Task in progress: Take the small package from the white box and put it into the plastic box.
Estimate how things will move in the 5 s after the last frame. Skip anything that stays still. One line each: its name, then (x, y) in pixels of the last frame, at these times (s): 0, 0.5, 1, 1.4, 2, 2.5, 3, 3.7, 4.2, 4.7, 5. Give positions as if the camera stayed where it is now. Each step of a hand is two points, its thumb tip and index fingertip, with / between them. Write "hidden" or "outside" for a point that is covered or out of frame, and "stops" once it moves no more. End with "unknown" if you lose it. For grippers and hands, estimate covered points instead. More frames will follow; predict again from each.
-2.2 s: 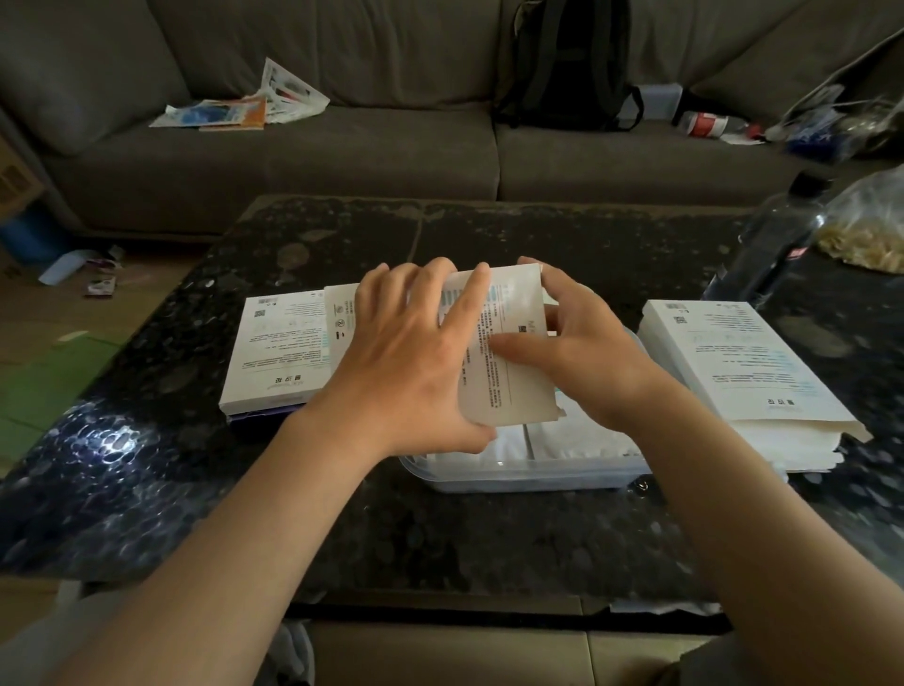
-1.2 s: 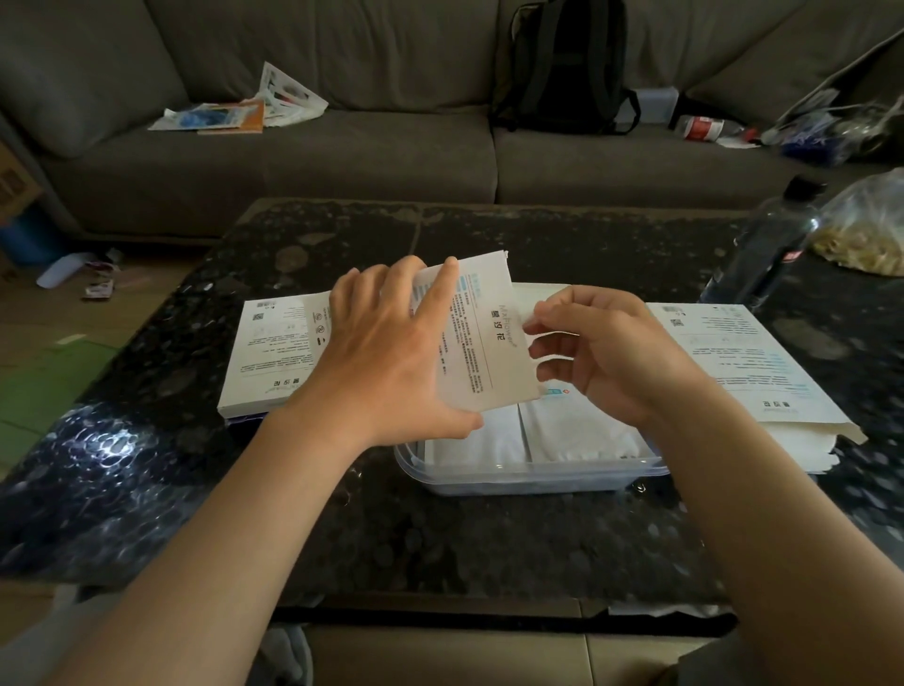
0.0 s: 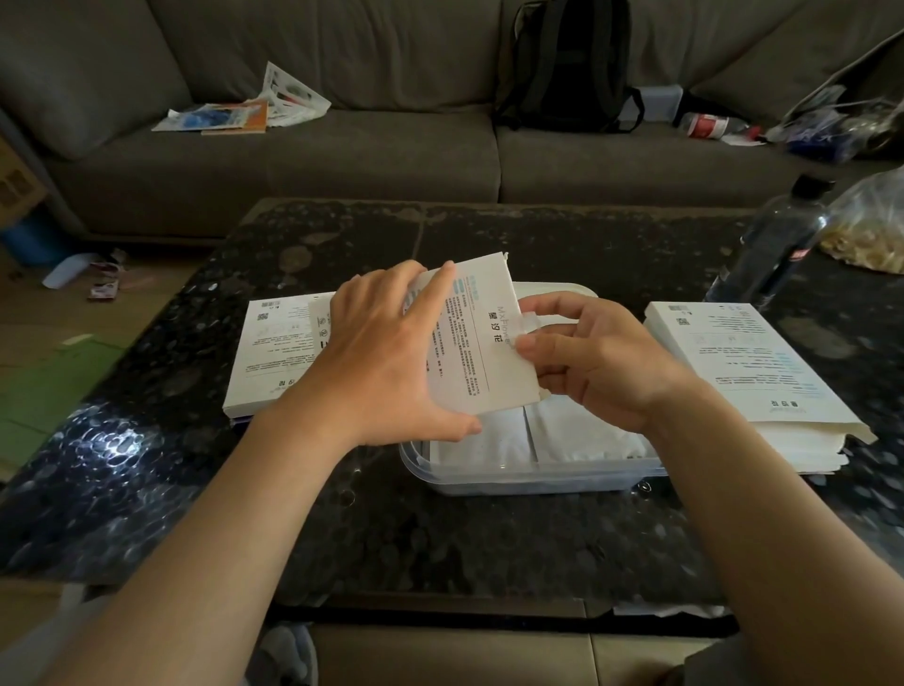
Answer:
white cardboard box: (424, 349) (420, 344) (423, 345) (425, 345) (433, 353) (437, 357) (412, 334) (385, 334) (396, 342) (422, 356) (421, 356)
left hand: (484, 425)/(452, 261) (475, 420)/(442, 249) (481, 423)/(451, 258) (485, 425)/(457, 261) (484, 431)/(467, 268) (486, 440)/(477, 278) (473, 404)/(433, 248) (461, 393)/(406, 247) (457, 407)/(417, 255) (479, 428)/(460, 281) (478, 429)/(457, 282)
right hand: (515, 341)/(511, 318) (526, 334)/(537, 314) (509, 319)/(492, 326) (505, 330)/(491, 330) (531, 297)/(512, 269) (530, 298)/(517, 275) (532, 330)/(511, 331) (494, 369)/(489, 357) (504, 347)/(493, 345) (496, 351)/(500, 323) (501, 351)/(500, 326)

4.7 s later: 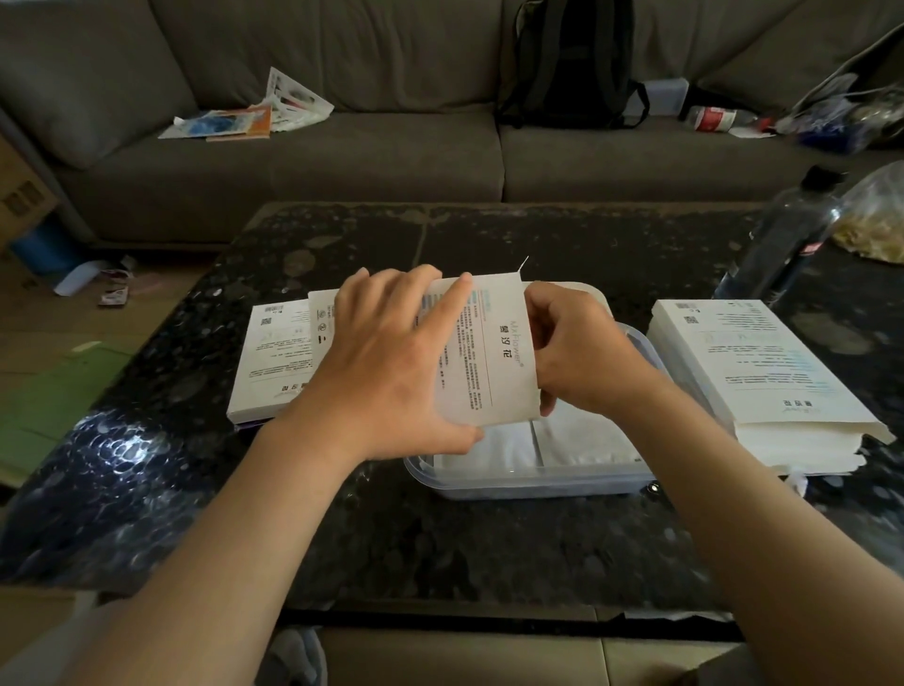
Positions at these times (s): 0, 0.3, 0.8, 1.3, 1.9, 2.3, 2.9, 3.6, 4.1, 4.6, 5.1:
white cardboard box: (424, 359) (423, 359) (419, 351) (416, 354) (418, 351) (400, 345) (361, 335) (338, 322) (340, 323) (348, 329) (350, 329)
white sachet with teal label: hidden hidden hidden hidden hidden (518, 322) (554, 274) (533, 359) (528, 367) (494, 409) (476, 416)
left hand: (482, 433)/(461, 283) (481, 433)/(458, 284) (484, 423)/(451, 273) (477, 427)/(445, 276) (481, 419)/(446, 272) (462, 416)/(428, 264) (435, 397)/(387, 242) (413, 381)/(351, 235) (416, 380)/(352, 233) (424, 388)/(363, 239) (425, 386)/(365, 240)
right hand: (499, 353)/(502, 325) (505, 353)/(503, 328) (495, 344)/(480, 327) (497, 344)/(477, 328) (500, 341)/(486, 346) (518, 312)/(539, 326) (632, 272)/(604, 255) (546, 296)/(549, 319) (519, 383)/(522, 325) (487, 444)/(481, 384) (476, 461)/(453, 378)

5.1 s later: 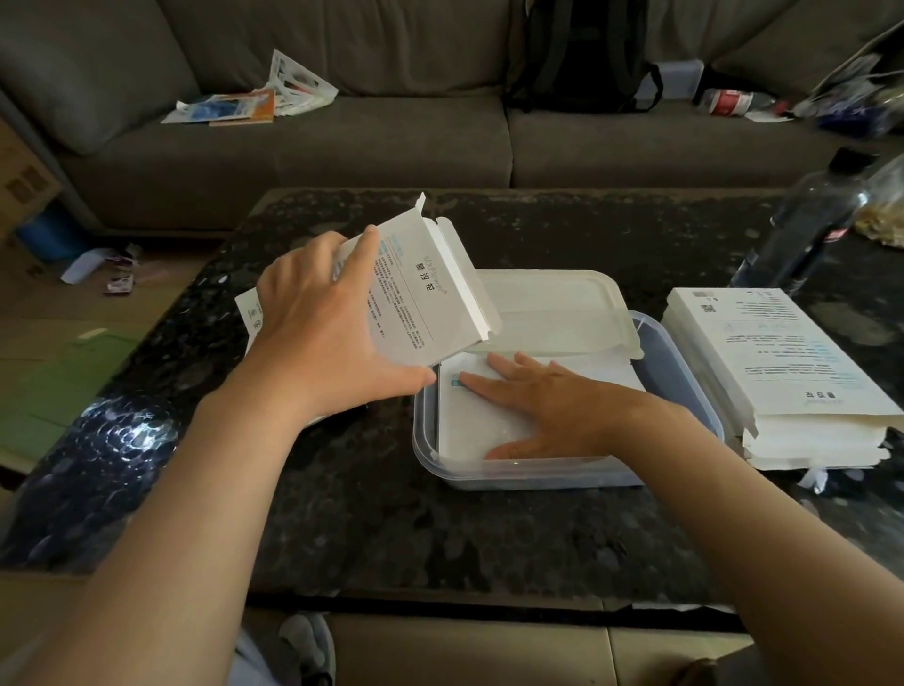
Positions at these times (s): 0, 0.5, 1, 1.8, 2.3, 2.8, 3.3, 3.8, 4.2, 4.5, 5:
white cardboard box: (360, 315) (375, 320) (379, 323) (388, 333) (389, 333) (391, 334) (392, 334) (398, 334) (425, 333) (439, 339) (427, 337)
left hand: (437, 375)/(375, 224) (449, 381)/(390, 228) (452, 389)/(398, 232) (459, 402)/(410, 245) (461, 400)/(412, 243) (462, 402)/(416, 243) (462, 400)/(416, 245) (466, 403)/(423, 244) (488, 405)/(455, 251) (503, 416)/(477, 262) (488, 409)/(460, 262)
right hand: (487, 451)/(464, 367) (484, 453)/(457, 370) (509, 438)/(526, 359) (560, 452)/(544, 361) (543, 446)/(516, 369) (517, 440)/(502, 361) (487, 443)/(468, 369) (512, 366)/(508, 339) (513, 327)/(523, 319) (526, 339)/(539, 328) (517, 325)/(532, 325)

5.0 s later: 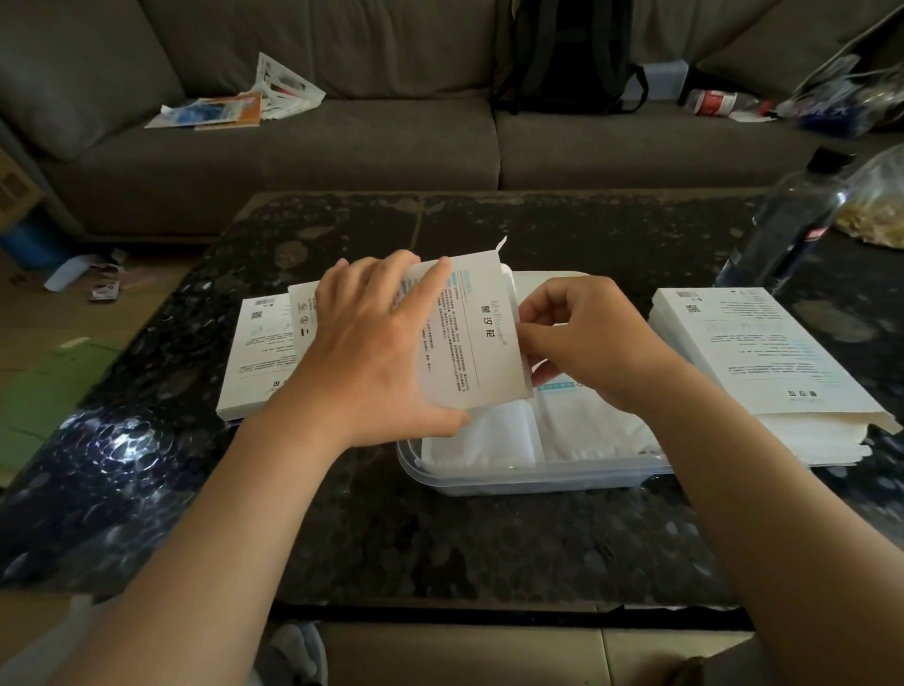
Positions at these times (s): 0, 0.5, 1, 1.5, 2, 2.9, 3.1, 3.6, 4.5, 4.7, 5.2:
white cardboard box: (410, 342) (379, 338) (367, 335) (365, 332) (372, 334) (380, 338) (380, 336) (382, 337) (427, 340) (422, 337) (400, 334)
white sachet with teal label: hidden (523, 299) (527, 272) (569, 316) (595, 385) (578, 409) (580, 408) (581, 410) (591, 414) stops
left hand: (471, 415)/(442, 267) (446, 405)/(407, 250) (442, 397)/(390, 247) (439, 391)/(382, 246) (441, 395)/(387, 247) (455, 397)/(404, 248) (455, 397)/(404, 250) (453, 399)/(405, 253) (492, 420)/(468, 262) (486, 415)/(460, 261) (462, 405)/(432, 250)
right hand: (500, 329)/(516, 329) (560, 279)/(561, 272) (583, 263)/(570, 247) (598, 251)/(592, 260) (575, 334)/(567, 325) (526, 452)/(547, 355) (526, 454)/(548, 355) (523, 455)/(546, 357) (517, 345)/(527, 336) (519, 339)/(526, 336) (530, 301)/(542, 297)

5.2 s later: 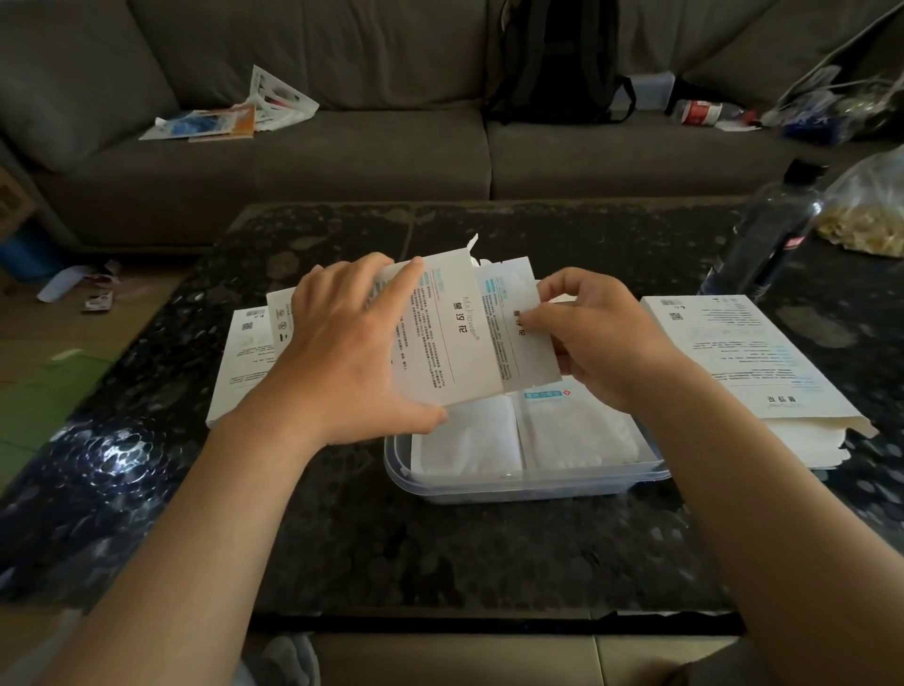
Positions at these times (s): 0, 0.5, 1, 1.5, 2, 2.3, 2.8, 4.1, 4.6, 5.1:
white cardboard box: (386, 345) (340, 325) (305, 321) (297, 318) (300, 317) (300, 317) (304, 318) (328, 325) (344, 335) (419, 355)
white sachet with teal label: (511, 325) (514, 289) (526, 279) (491, 393) (471, 394) (460, 403) (454, 418) (462, 425) stops
left hand: (447, 414)/(418, 262) (421, 388)/(362, 238) (402, 366)/(323, 238) (389, 364)/(312, 231) (391, 359)/(315, 231) (392, 362)/(313, 230) (398, 363)/(320, 232) (413, 377)/(346, 239) (421, 393)/(364, 240) (479, 434)/(456, 277)
right hand: (514, 312)/(526, 307) (564, 272)/(569, 257) (597, 270)/(572, 255) (505, 325)/(510, 347) (487, 331)/(491, 332) (462, 389)/(470, 325) (450, 462)/(433, 377) (483, 420)/(491, 353) (495, 404)/(500, 357) (504, 345)/(524, 328)

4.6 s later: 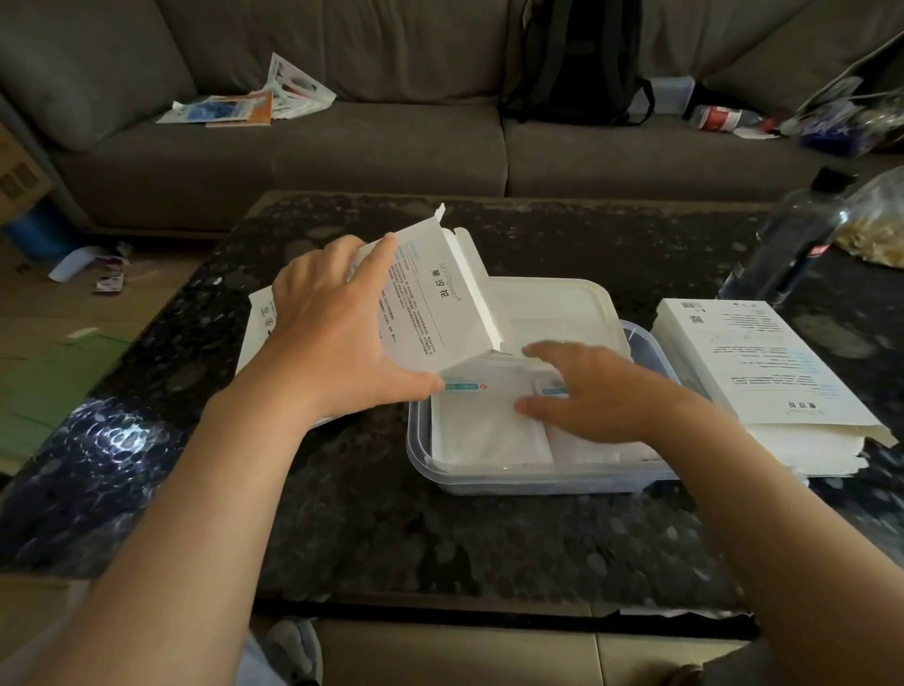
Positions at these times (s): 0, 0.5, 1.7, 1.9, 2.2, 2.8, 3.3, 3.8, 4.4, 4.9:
white cardboard box: (373, 322) (445, 346) (359, 324) (357, 323) (362, 323) (372, 329) (377, 328) (382, 332) (395, 331) (442, 343)
white sachet with teal label: hidden hidden (571, 296) (557, 292) (615, 288) (592, 359) (595, 410) (588, 410) (597, 418) (597, 418)
left hand: (447, 383)/(395, 229) (504, 426)/(486, 270) (443, 384)/(392, 241) (443, 379)/(388, 237) (444, 382)/(394, 240) (450, 389)/(406, 247) (456, 389)/(412, 245) (461, 393)/(416, 252) (468, 399)/(433, 254) (499, 424)/(490, 266)
right hand: (516, 399)/(520, 352) (528, 340)/(549, 324) (630, 250)/(610, 245) (629, 261)/(604, 260) (642, 244)/(637, 263) (583, 314)/(589, 307) (568, 388)/(575, 343) (548, 464)/(538, 368) (536, 400)/(536, 362) (513, 350)/(512, 315)

